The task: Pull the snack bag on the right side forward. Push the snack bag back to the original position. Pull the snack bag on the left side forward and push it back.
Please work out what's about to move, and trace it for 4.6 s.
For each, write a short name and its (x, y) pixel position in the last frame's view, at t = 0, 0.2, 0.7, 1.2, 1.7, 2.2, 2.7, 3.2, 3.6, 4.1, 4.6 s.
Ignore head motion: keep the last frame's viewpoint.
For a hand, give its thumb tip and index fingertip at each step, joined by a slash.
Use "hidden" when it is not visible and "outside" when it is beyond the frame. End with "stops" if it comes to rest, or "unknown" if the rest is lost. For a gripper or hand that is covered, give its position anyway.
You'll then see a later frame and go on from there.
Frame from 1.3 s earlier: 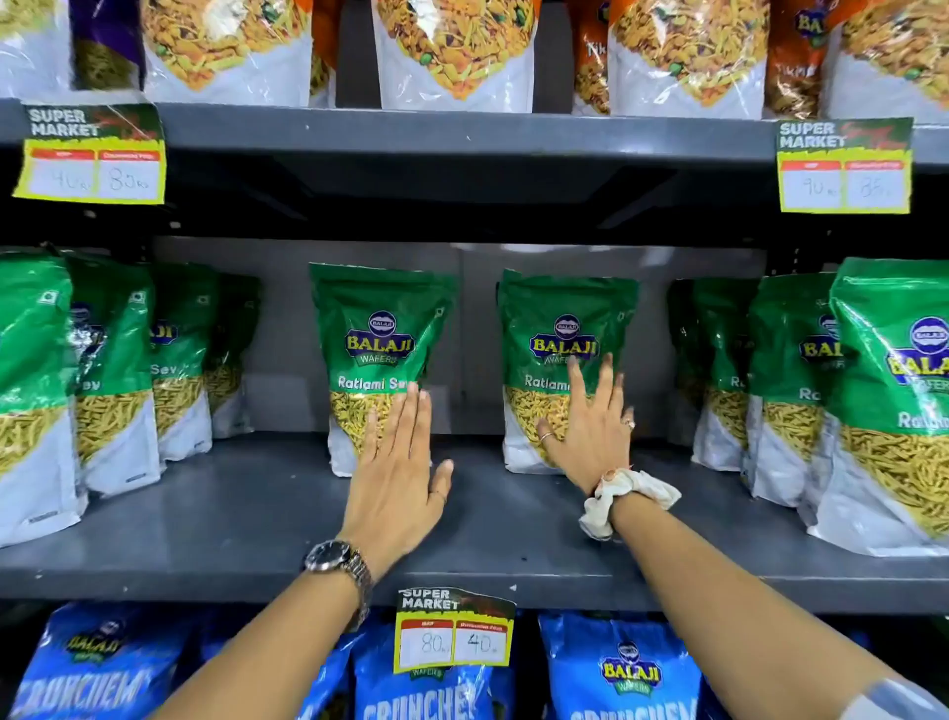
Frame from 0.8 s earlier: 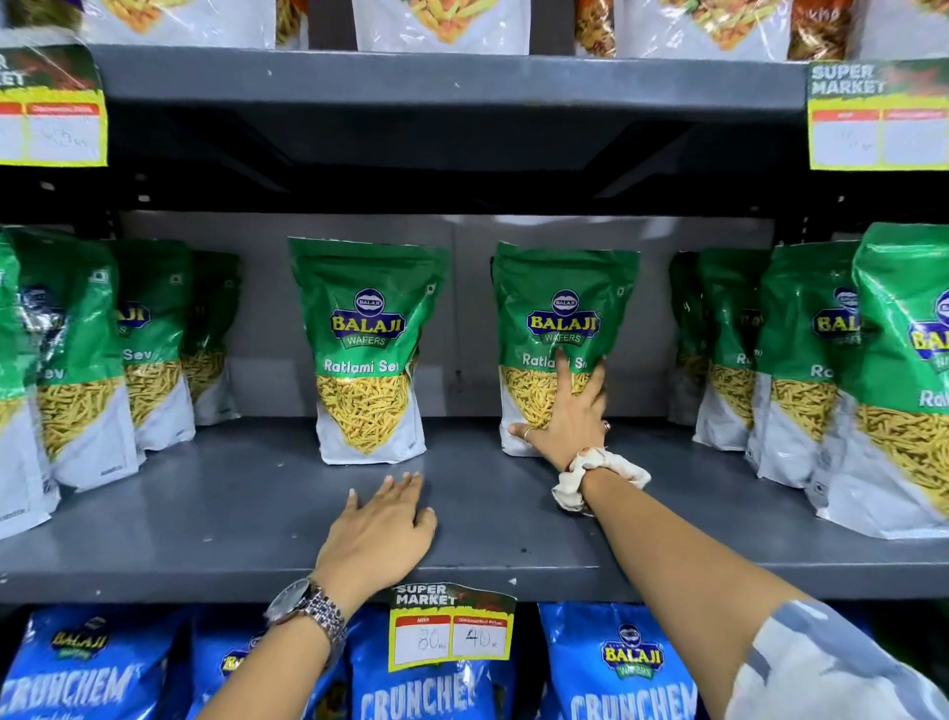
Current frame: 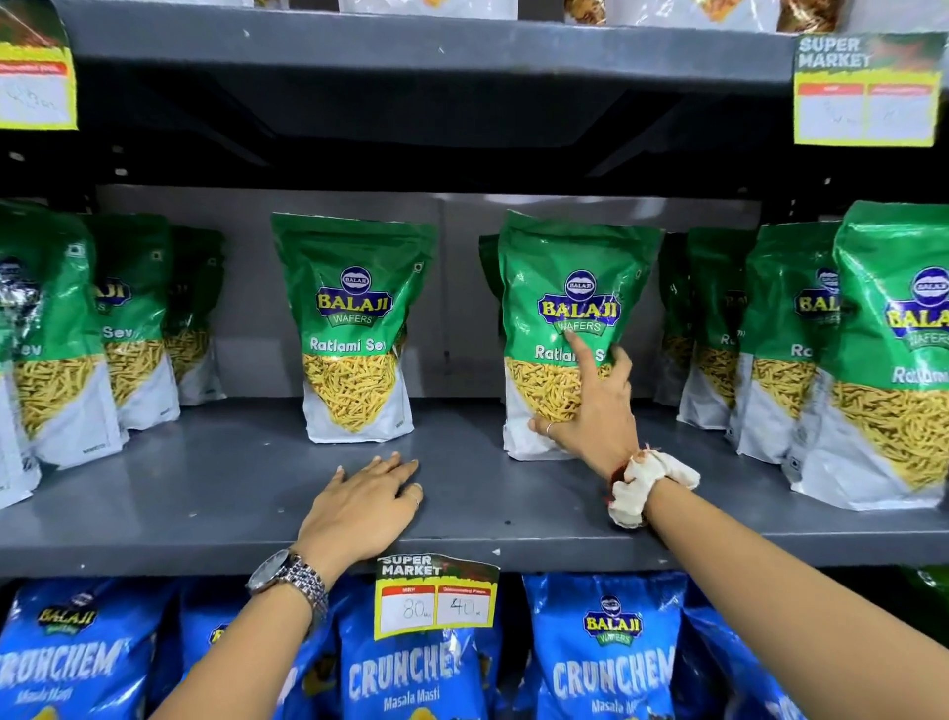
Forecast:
green Balaji Ratlami Sev bag: (572, 336) (596, 343) (629, 350) stops
green Balaji Ratlami Sev bag: (354, 328) (354, 328) (354, 328) (354, 328) (354, 328) (354, 328) (361, 328) (317, 341) (279, 353) (258, 353) (254, 350)
left hand: (418, 480)/(419, 452) (418, 481)/(419, 454) (419, 481)/(418, 454) (416, 479)/(418, 456) (260, 474)/(260, 453) (181, 487)/(202, 458) stops
right hand: (534, 424)/(568, 331) (555, 442)/(596, 340) (578, 461)/(624, 346) (573, 464)/(634, 353) (449, 428)/(481, 351) (276, 391)/(341, 321) (312, 400)/(369, 331) (253, 447)/(314, 348) (210, 476)/(266, 358) (177, 489)/(273, 376) (184, 494)/(234, 410)

